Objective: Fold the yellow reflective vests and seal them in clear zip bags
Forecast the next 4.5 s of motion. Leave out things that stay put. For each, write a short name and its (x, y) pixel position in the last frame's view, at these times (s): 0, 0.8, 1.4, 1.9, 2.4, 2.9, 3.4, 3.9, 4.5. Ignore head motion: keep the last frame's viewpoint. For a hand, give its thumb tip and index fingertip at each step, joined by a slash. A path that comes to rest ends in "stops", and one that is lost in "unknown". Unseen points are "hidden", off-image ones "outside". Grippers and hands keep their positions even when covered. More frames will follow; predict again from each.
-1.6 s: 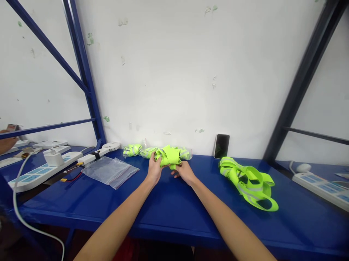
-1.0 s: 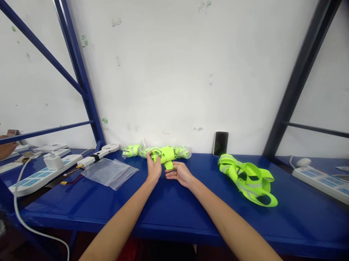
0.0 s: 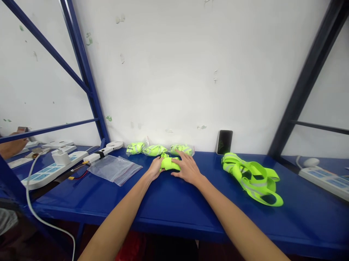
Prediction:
yellow reflective vest: (170, 163) (165, 166) (168, 157) (165, 164) (168, 164) (165, 170) (166, 168) (170, 164) (166, 166)
clear zip bag: (116, 169) (120, 169) (140, 160) (138, 160) (144, 159) (144, 164) (147, 163) (152, 159) (148, 160)
left hand: (167, 157)/(168, 157) (123, 170)/(120, 168) (159, 165)/(159, 167) (155, 159)/(155, 165) (161, 172)/(163, 157) (164, 177)/(165, 162) (165, 175)/(166, 160) (165, 171)/(165, 160) (163, 172)/(165, 158)
right hand: (174, 173)/(172, 161) (172, 172)/(168, 165) (171, 165)/(172, 156) (173, 170)/(167, 163) (175, 170)/(169, 163) (174, 173)/(166, 168) (176, 171)/(167, 168) (181, 168)/(172, 163) (175, 172)/(168, 167)

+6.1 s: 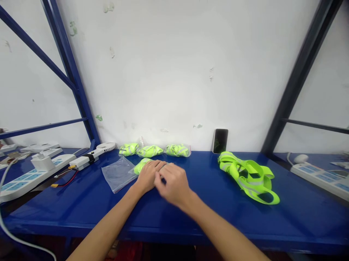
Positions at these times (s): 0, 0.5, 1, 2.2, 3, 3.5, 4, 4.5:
yellow reflective vest: (144, 167) (147, 165) (148, 167) (149, 170) (151, 172) stops
clear zip bag: (146, 167) (153, 165) (154, 168) (153, 170) (156, 171) stops
left hand: (165, 171)/(167, 165) (169, 166)/(169, 161) (169, 176)/(170, 160) (169, 158)/(169, 157) unknown

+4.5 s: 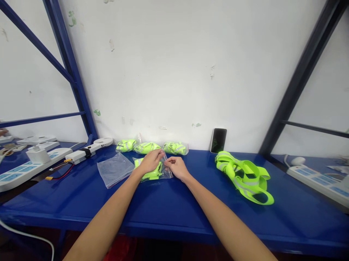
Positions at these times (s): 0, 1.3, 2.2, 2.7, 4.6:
yellow reflective vest: (148, 169) (149, 169) (148, 167) (148, 165) (149, 138)
clear zip bag: (153, 168) (153, 169) (151, 165) (152, 163) (150, 137)
left hand: (164, 153)/(164, 158) (164, 154)/(163, 159) (160, 150)/(161, 152) (158, 147)/(159, 149) (155, 153)/(157, 148)
right hand: (164, 162)/(165, 163) (166, 163)/(167, 166) (167, 161)/(166, 164) (166, 159)/(164, 161) (183, 127)/(183, 128)

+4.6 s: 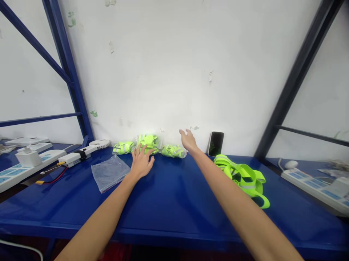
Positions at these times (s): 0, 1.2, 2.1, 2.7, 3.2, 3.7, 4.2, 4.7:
yellow reflective vest: (244, 178) (174, 167) (167, 171) (155, 178) (141, 220) (170, 199) (164, 194) (166, 200)
left hand: (153, 156)/(155, 151) (161, 162)/(160, 152) unknown
right hand: (182, 131)/(182, 131) (185, 164)/(178, 149) (199, 152)/(196, 146) (155, 176)/(164, 183) (156, 167)/(156, 169) (168, 164)/(167, 157) (169, 166)/(166, 162) (171, 155)/(171, 159)

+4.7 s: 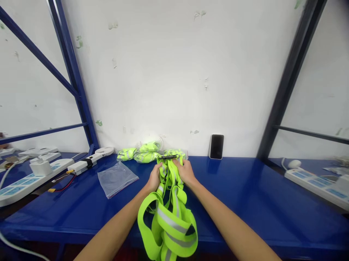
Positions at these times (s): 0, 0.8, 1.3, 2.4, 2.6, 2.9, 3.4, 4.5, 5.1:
yellow reflective vest: (169, 204) (168, 204) (169, 209) (167, 207) (165, 206) (167, 195) (165, 190) (164, 188) (170, 185)
left hand: (162, 162)/(169, 161) (169, 166)/(170, 159) (171, 168)/(173, 170) (162, 158)/(172, 161) (162, 160)/(171, 164) (167, 168)/(165, 159) (165, 167)/(161, 156) (161, 162)/(156, 152) (164, 161)/(162, 154)
right hand: (173, 159)/(172, 164) (173, 165)/(175, 157) (176, 162)/(177, 156) (171, 163)/(172, 156) (176, 162)/(173, 157) (177, 159)/(174, 155) (170, 167)/(170, 162) (168, 165)/(166, 162) (172, 165)/(170, 163)

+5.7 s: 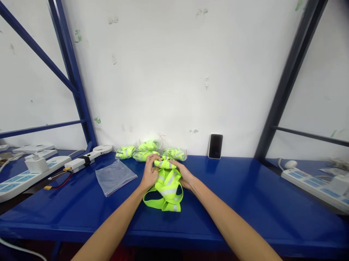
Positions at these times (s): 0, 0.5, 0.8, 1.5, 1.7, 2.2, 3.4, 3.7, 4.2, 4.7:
yellow reflective vest: (166, 183) (170, 173) (171, 170) (176, 174) (176, 176) (178, 176) (156, 182) (158, 175) (157, 181) (160, 170)
left hand: (159, 167)/(161, 163) (166, 167)/(158, 154) (171, 177)/(171, 162) (174, 178)/(179, 168) (174, 175)/(179, 175) (178, 196)/(182, 181) (154, 159)/(154, 166) unknown
right hand: (170, 161)/(164, 165) (173, 162)/(175, 156) (182, 156)/(184, 153) (188, 159)/(191, 151) (184, 163)/(185, 151) unknown

